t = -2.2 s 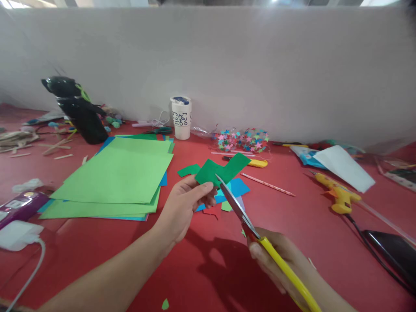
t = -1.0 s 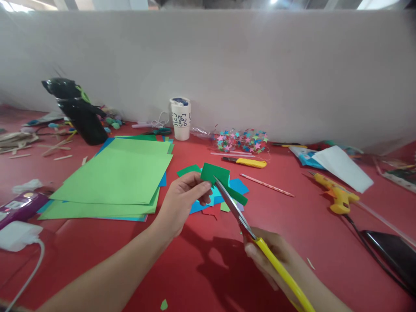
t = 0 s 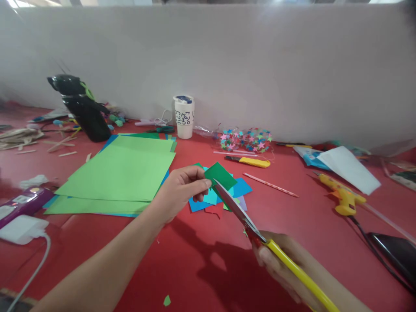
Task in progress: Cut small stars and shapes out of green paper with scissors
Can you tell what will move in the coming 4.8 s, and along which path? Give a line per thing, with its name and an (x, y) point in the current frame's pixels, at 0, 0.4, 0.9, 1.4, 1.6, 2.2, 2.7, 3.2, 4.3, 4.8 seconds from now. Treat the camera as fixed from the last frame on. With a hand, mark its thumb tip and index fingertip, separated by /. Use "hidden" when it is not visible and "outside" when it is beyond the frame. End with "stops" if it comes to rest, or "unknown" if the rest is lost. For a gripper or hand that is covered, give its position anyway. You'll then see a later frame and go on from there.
left hand: (212, 181)/(204, 188) (215, 180)/(212, 185) (213, 181)/(210, 187) (213, 181)/(212, 187) (214, 181)/(213, 187) (214, 181)/(212, 187) (212, 182)/(211, 186) (213, 181)/(210, 187) (210, 175)/(208, 176) (210, 176)/(207, 183)
right hand: (257, 243)/(268, 264) (258, 242)/(267, 262) (256, 247)/(266, 264) (255, 246)/(263, 262) (257, 246)/(266, 263) (255, 242)/(266, 262) (254, 243)/(267, 262) (257, 243)/(268, 262) (257, 248)/(270, 263) (265, 247)/(270, 263)

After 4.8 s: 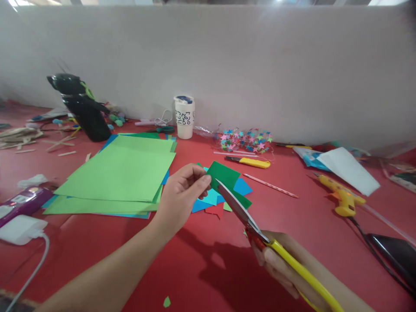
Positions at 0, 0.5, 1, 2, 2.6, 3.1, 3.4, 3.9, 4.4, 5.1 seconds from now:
left hand: (210, 177)/(207, 184) (214, 181)/(208, 189) (213, 180)/(208, 190) (213, 181)/(208, 190) (212, 182)/(206, 190) (219, 185)/(215, 193) (219, 186)/(213, 190) (216, 181)/(212, 184) (213, 178)/(211, 183) (216, 180)/(213, 186)
right hand: (266, 248)/(270, 264) (264, 246)/(267, 264) (263, 246)/(268, 264) (254, 243)/(262, 265) (256, 242)/(270, 261) (246, 238)/(261, 257) (243, 241)/(262, 258) (248, 240)/(261, 257) (251, 242)/(263, 261) (259, 248)/(263, 264)

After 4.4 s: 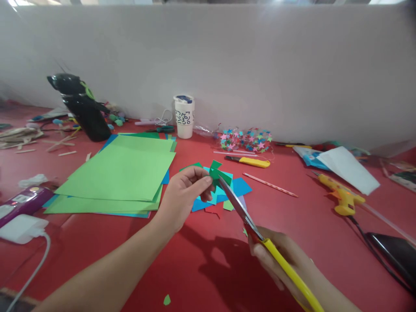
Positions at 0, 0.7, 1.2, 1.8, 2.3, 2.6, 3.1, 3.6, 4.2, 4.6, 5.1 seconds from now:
right hand: (250, 240)/(262, 260) (258, 246)/(262, 263) (259, 246)/(258, 262) (253, 243)/(258, 261) (261, 243)/(273, 257) (254, 240)/(264, 260) (253, 241)/(267, 260) (254, 241)/(266, 258) (255, 241)/(266, 258) (254, 240)/(268, 257) (261, 246)/(269, 261)

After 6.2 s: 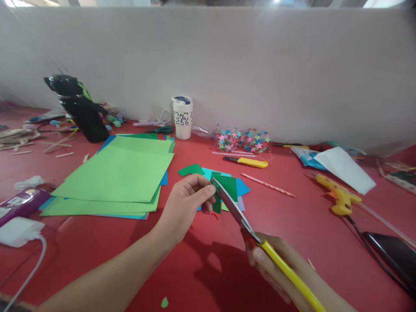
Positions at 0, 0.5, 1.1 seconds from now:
right hand: (254, 245)/(260, 265) (249, 244)/(253, 267) (246, 242)/(259, 265)

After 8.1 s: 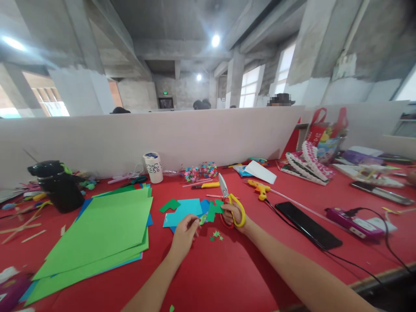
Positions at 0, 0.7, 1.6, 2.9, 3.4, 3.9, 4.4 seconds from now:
yellow-handled scissors: hidden (217, 210) (235, 218) (244, 229) (239, 236) (248, 244) (249, 247)
dark green paper piece: hidden (202, 222) (220, 226) (202, 203) (204, 205) (210, 209) (210, 209)
left hand: (200, 220)/(200, 223) (206, 218)/(206, 220) (223, 230)/(222, 235) (206, 209)/(204, 215) (206, 210)/(202, 214) (213, 217)/(209, 219) (215, 219)/(212, 222)

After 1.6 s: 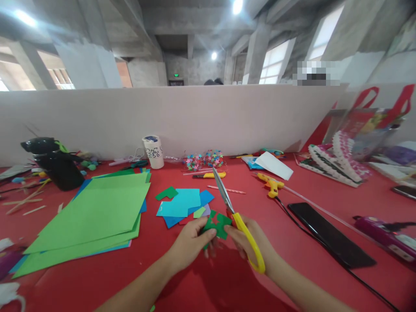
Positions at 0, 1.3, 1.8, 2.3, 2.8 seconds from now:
yellow-handled scissors: (236, 218) (246, 232) (239, 239) (249, 252) (250, 255)
dark green paper piece: (217, 224) (199, 196) (200, 198) (207, 204) (207, 205)
left hand: (220, 230)/(218, 234) (203, 203)/(200, 210) (202, 205)/(197, 208) (209, 214)/(205, 216) (212, 217)/(207, 219)
right hand: (221, 229)/(232, 237) (233, 242)/(251, 251) (228, 247)/(247, 258) (243, 259)/(252, 276) (240, 262)/(253, 279)

